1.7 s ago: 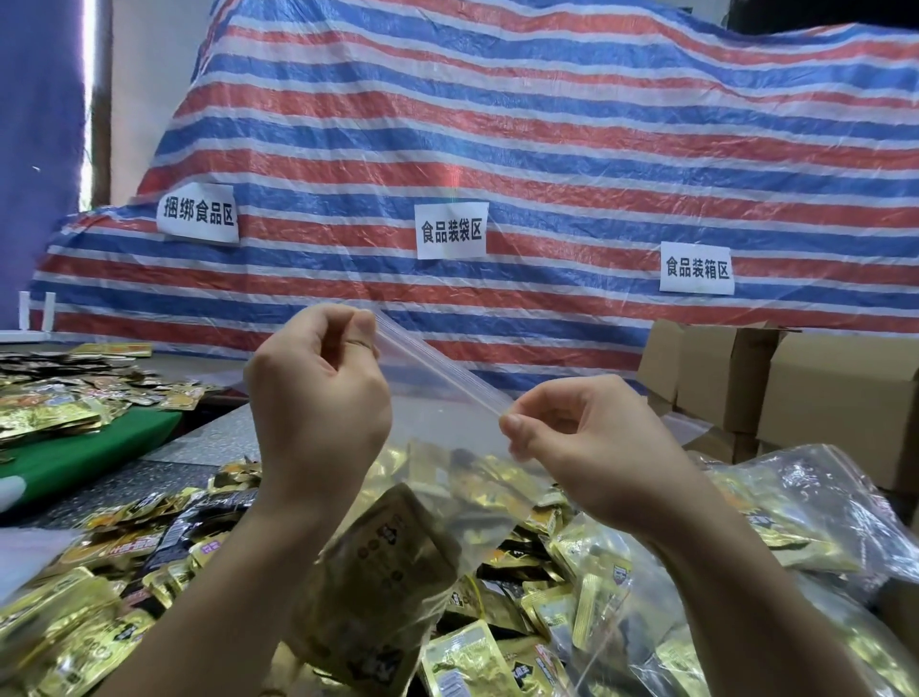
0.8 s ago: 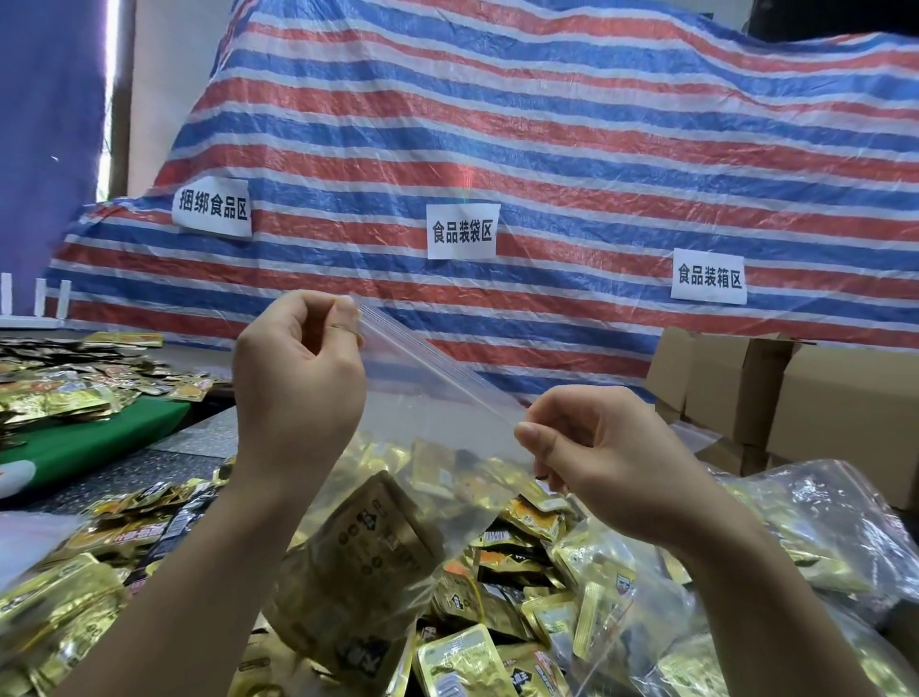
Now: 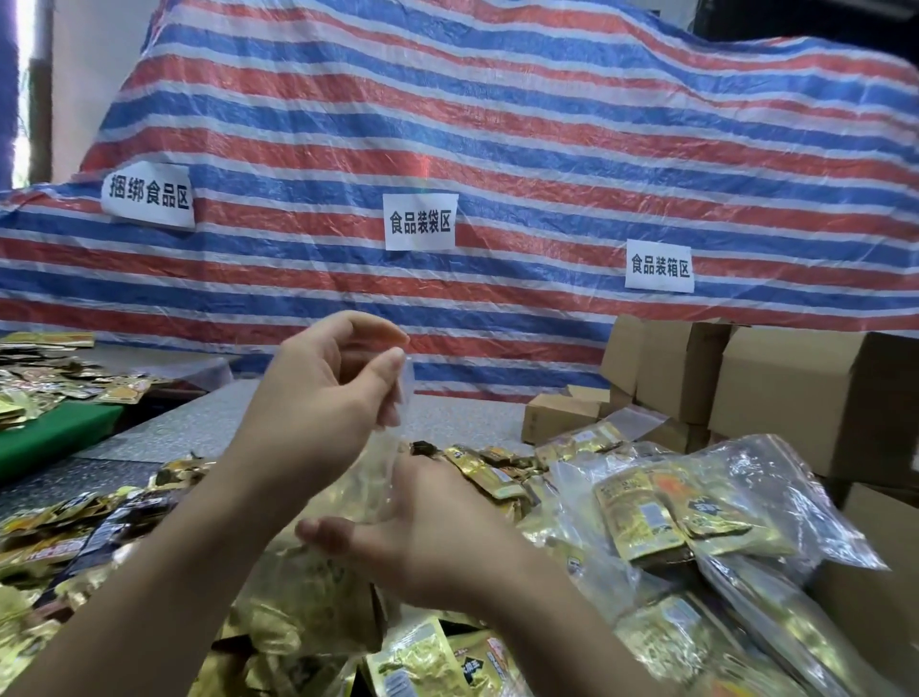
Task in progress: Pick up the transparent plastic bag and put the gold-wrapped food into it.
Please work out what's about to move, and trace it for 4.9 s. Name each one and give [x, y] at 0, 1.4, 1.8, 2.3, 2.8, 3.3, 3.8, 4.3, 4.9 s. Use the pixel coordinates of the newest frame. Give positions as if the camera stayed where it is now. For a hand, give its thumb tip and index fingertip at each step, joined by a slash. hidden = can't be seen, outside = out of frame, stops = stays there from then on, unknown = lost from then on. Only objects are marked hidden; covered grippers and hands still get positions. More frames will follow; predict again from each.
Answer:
clear zip bag filled with gold packets: [327, 553] [720, 494] [730, 488] [710, 495] stops
clear zip bag: hidden hidden hidden hidden hidden hidden hidden outside [100, 481]
left hand: [394, 354]/[407, 345] [394, 322]/[408, 339] [398, 322]/[412, 342] [420, 363]/[433, 390] [325, 495]/[299, 606] [279, 484]/[242, 601] outside outside [104, 484]/[130, 469]
right hand: [302, 520]/[332, 509] [651, 464]/[667, 470] [650, 452]/[672, 460] [612, 409]/[624, 429] [540, 458]/[557, 511] [455, 458]/[457, 475] [393, 503]/[393, 496] [378, 526]/[378, 526] [394, 514]/[385, 543]

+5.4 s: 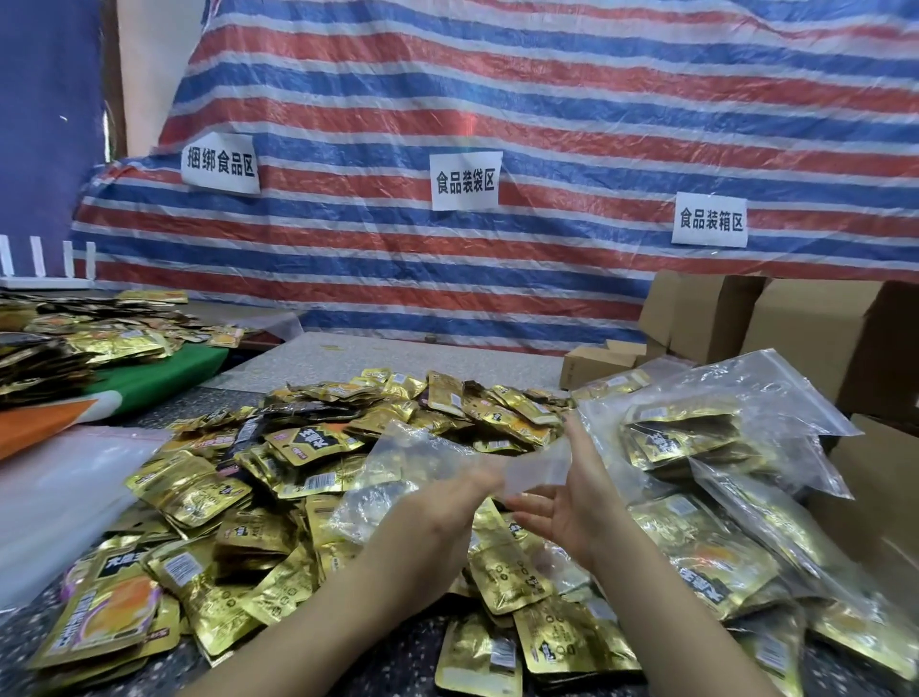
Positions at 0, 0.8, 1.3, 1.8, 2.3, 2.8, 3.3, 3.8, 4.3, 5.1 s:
clear zip bag: [438, 474] [446, 489] [437, 485] [451, 486] [458, 487] [468, 488] [463, 475] [487, 473] [481, 451] [516, 458]
left hand: [461, 510]/[498, 478] [514, 467]/[512, 499] [509, 493]/[497, 510] [497, 507]/[478, 526] [492, 496]/[489, 527] [497, 481]/[488, 516] [496, 496]/[482, 522] [478, 493]/[462, 514] [418, 435]/[409, 467] [509, 487]/[501, 455]
right hand: [557, 423]/[538, 460] [506, 462]/[494, 493] [498, 475]/[494, 502] [491, 497]/[484, 524] [493, 488]/[492, 516] [497, 479]/[497, 508] [495, 495]/[497, 520] [506, 509]/[525, 532] [538, 482]/[556, 510] [551, 472]/[553, 491]

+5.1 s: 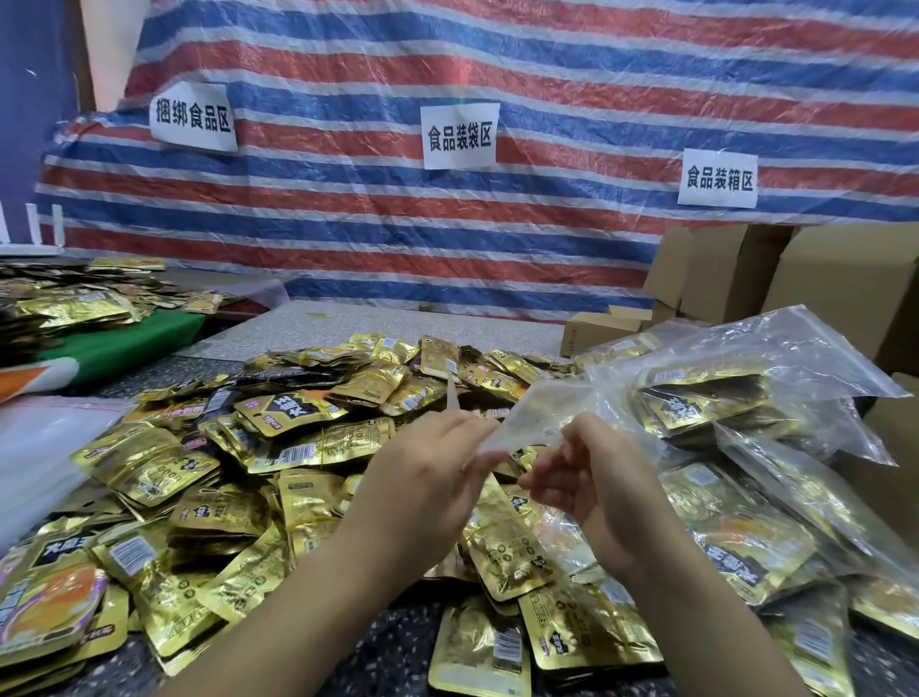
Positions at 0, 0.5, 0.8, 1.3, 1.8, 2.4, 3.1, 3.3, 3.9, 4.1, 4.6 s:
clear zip bag: [517, 424] [487, 401] [462, 410] [485, 457] [482, 458] [496, 466] [494, 478] [493, 484] [497, 490] [502, 486] [476, 393]
banded gold packets with orange picture: hidden hidden hidden hidden [489, 440] [566, 276] [528, 331] [516, 360] [521, 437] [488, 491] [451, 488]
left hand: [510, 457]/[500, 421] [389, 356]/[415, 360] [365, 340]/[398, 371] [403, 374]/[423, 395] [416, 383]/[424, 408] [429, 397]/[433, 411] [432, 393]/[438, 407] [430, 388]/[439, 408] [428, 374]/[461, 401] [431, 375]/[464, 404] [426, 273]/[460, 307]
right hand: [558, 439]/[560, 461] [590, 398]/[563, 431] [547, 403]/[512, 426] [486, 434]/[479, 429] [477, 438]/[468, 430] [605, 246]/[566, 251] [536, 307]/[508, 304] [522, 332]/[500, 330] [488, 412]/[511, 425] [473, 414]/[501, 429] [523, 259]/[510, 315]

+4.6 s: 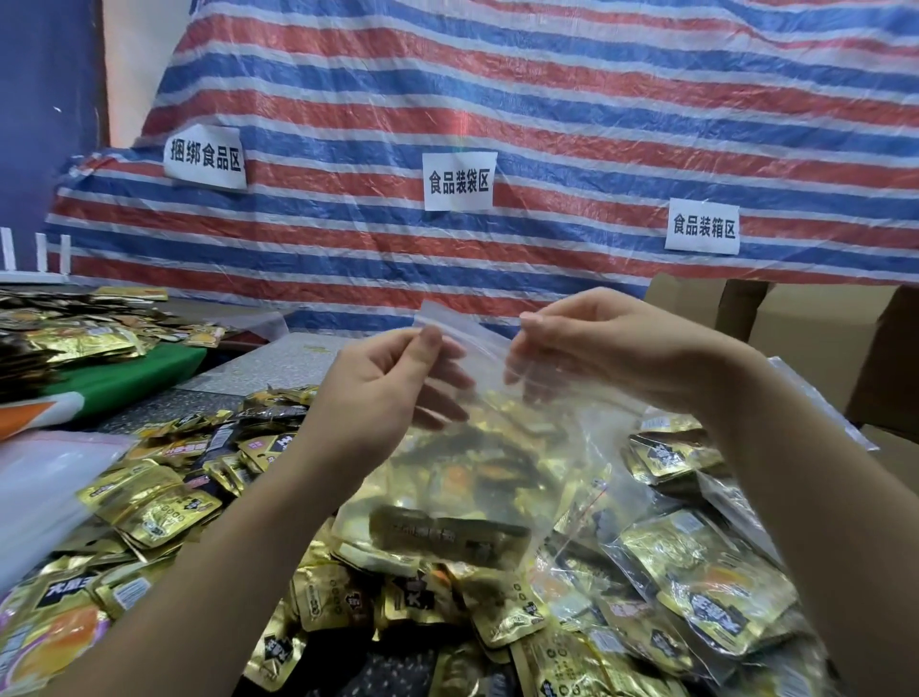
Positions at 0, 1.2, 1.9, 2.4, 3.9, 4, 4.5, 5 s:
clear zip bag: [474, 446] [457, 467] [455, 482] [456, 487] [453, 490] stops
banded gold packets with orange picture: [449, 536] [433, 556] [431, 565] [433, 563] [431, 563] [432, 565] [427, 567] [432, 579]
banded gold packets with barcode: hidden hidden [507, 545] [537, 440] [493, 364] [491, 370] [484, 425] [477, 454]
left hand: [431, 335]/[460, 364] [382, 332]/[414, 351] [372, 353]/[407, 372] [394, 367]/[414, 382] [405, 378]/[420, 384] [405, 375]/[421, 383] [410, 371]/[441, 393] [425, 363]/[447, 390]
right hand: [517, 326]/[506, 374] [492, 550]/[504, 550] [478, 508]/[485, 486] [546, 418]/[530, 433] [501, 376]/[480, 338] [499, 378]/[476, 342] [481, 416]/[490, 419] [472, 408]/[491, 421]

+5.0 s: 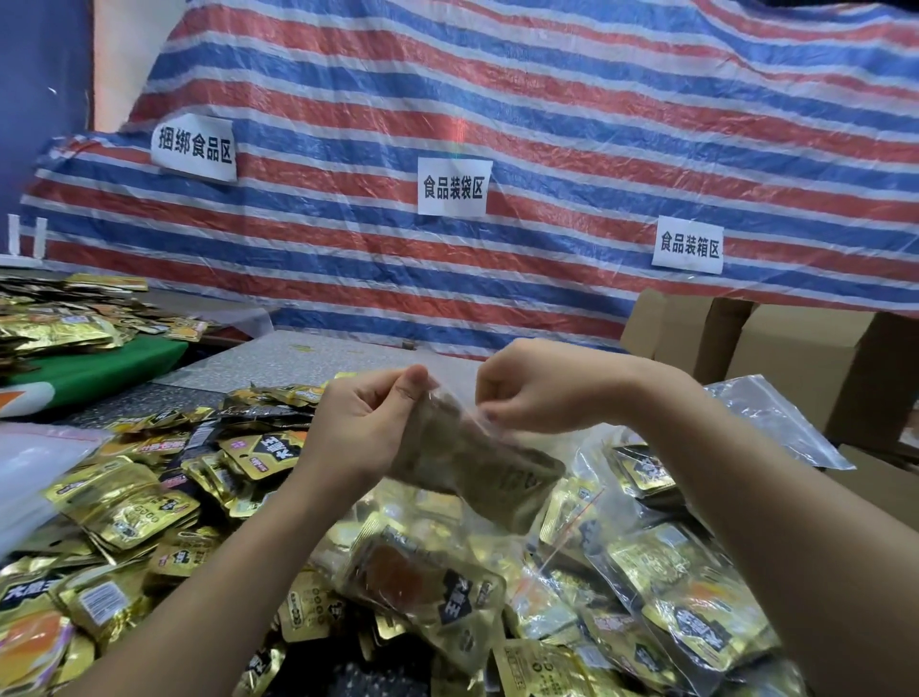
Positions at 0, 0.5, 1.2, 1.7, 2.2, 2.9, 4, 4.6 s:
clear zip bag: [445, 503] [477, 458] [484, 463] [488, 464] [518, 490] [519, 502] [480, 467] [482, 467]
banded gold packets with orange picture: [421, 589] [442, 569] [451, 580] [419, 580] [430, 605] [437, 610] [405, 580] [404, 585]
banded gold packets with barcode: [474, 463] [451, 509] [465, 530] [449, 527] [465, 559] [470, 571] [431, 530] [433, 536]
left hand: [422, 367]/[442, 396] [414, 296]/[441, 322] [446, 310]/[462, 348] [463, 288]/[483, 301] [490, 291]/[512, 309] [476, 297]/[492, 326] [408, 275]/[417, 305] [409, 274]/[416, 303]
right hand: [467, 415]/[486, 428] [486, 359]/[515, 369] [459, 332]/[476, 345] [470, 303]/[477, 318] [491, 301]/[496, 328] [499, 339]/[504, 357] [570, 398]/[571, 410] [577, 398]/[592, 426]

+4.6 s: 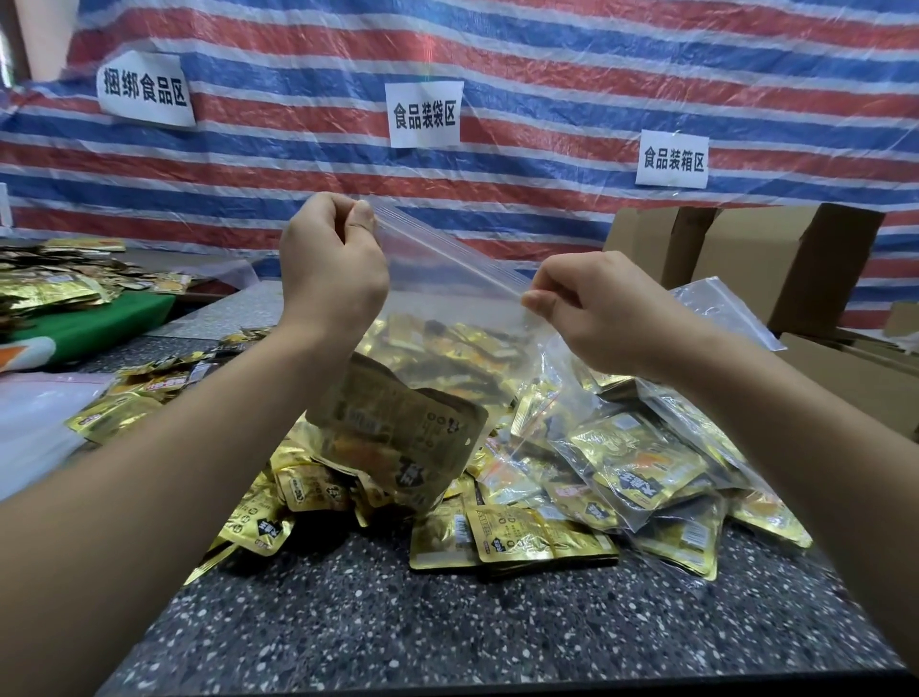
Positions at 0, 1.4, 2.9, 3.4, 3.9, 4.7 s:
clear zip bag: [431, 352] [406, 488] [582, 359] [601, 338] stops
banded gold packets with orange picture: [381, 457] [403, 511] hidden hidden hidden hidden
banded gold packets with barcode: [402, 420] [399, 474] hidden hidden hidden hidden
left hand: [358, 192]/[369, 221] [384, 374]/[385, 392] [523, 521]/[501, 531] [464, 415]/[449, 442] [391, 370]/[392, 398] [278, 329]/[276, 355]
right hand: [519, 295]/[534, 319] [389, 479]/[400, 442] [547, 336]/[566, 340] [533, 290]/[544, 313] [474, 365]/[483, 392] [461, 407]/[461, 423]

